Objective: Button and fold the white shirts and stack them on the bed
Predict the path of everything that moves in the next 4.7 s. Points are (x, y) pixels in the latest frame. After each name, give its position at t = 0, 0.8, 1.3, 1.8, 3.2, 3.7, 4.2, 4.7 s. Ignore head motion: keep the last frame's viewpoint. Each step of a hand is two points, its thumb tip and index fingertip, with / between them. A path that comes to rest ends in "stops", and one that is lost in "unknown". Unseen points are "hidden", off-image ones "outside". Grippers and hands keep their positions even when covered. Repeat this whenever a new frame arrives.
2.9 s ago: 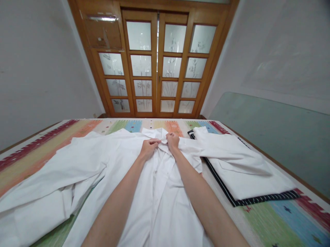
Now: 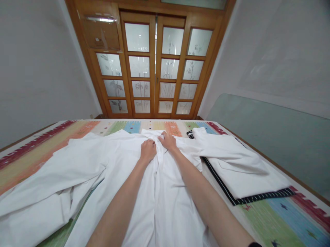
white button-up shirt: (156, 180) (153, 183) (153, 184) (157, 193) (165, 201) (164, 201) (168, 203) (169, 202)
left hand: (153, 144)/(155, 144) (152, 142)/(152, 143) (151, 146)/(151, 143) (122, 184)/(121, 173) outside outside outside (164, 226)/(161, 221)
right hand: (159, 137)/(162, 135) (185, 214)/(175, 189) outside outside outside outside outside outside

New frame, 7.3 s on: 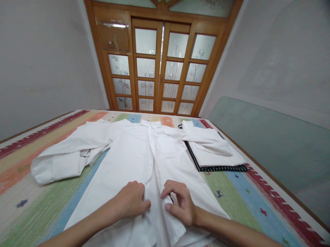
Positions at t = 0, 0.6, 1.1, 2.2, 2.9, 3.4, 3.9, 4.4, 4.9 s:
white button-up shirt: (153, 158) (149, 159) (149, 160) (149, 159) (148, 162) (147, 163) (145, 163) (149, 164) (150, 164)
left hand: (146, 200)/(142, 203) (146, 169)/(146, 169) (150, 149)/(149, 146) (149, 144)/(151, 144) (149, 148)/(151, 147) (149, 149)/(151, 148) stops
right hand: (166, 207)/(163, 202) (159, 238)/(150, 221) (175, 206)/(177, 197) (179, 152)/(179, 148) (185, 155)/(183, 155) (199, 171)/(191, 163) (199, 178)/(201, 185) (202, 182)/(212, 192) (224, 230)/(243, 237)

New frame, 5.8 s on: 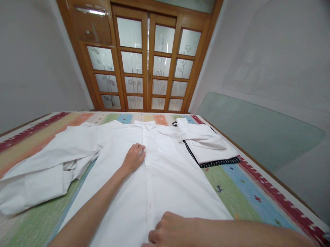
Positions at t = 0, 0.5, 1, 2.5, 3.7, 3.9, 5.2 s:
white button-up shirt: (146, 167) (147, 165) (146, 165) (146, 167) (148, 166) (147, 164) (146, 160)

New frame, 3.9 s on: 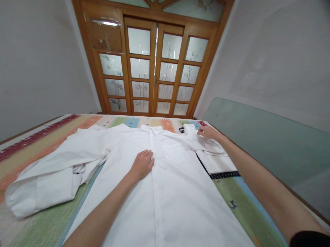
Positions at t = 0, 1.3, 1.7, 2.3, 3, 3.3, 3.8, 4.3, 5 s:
white button-up shirt: (154, 172) (153, 166) (154, 168) (154, 169) (153, 166) (153, 166) (153, 166) (153, 163) (153, 163)
left hand: (153, 159)/(154, 154) (153, 159)/(155, 155) (153, 159)/(155, 155) (154, 159)/(155, 154) (154, 159)/(153, 152) (149, 151)/(148, 145) (149, 139)/(147, 135) (150, 134)/(150, 132) (149, 133)/(151, 132)
right hand: (198, 134)/(198, 135) (190, 125)/(190, 123) (168, 142)/(170, 144) (170, 140)/(174, 135) (155, 139)/(158, 135) (155, 138)/(158, 135) (156, 139)/(160, 134) (159, 138)/(159, 137) (154, 133)/(153, 133)

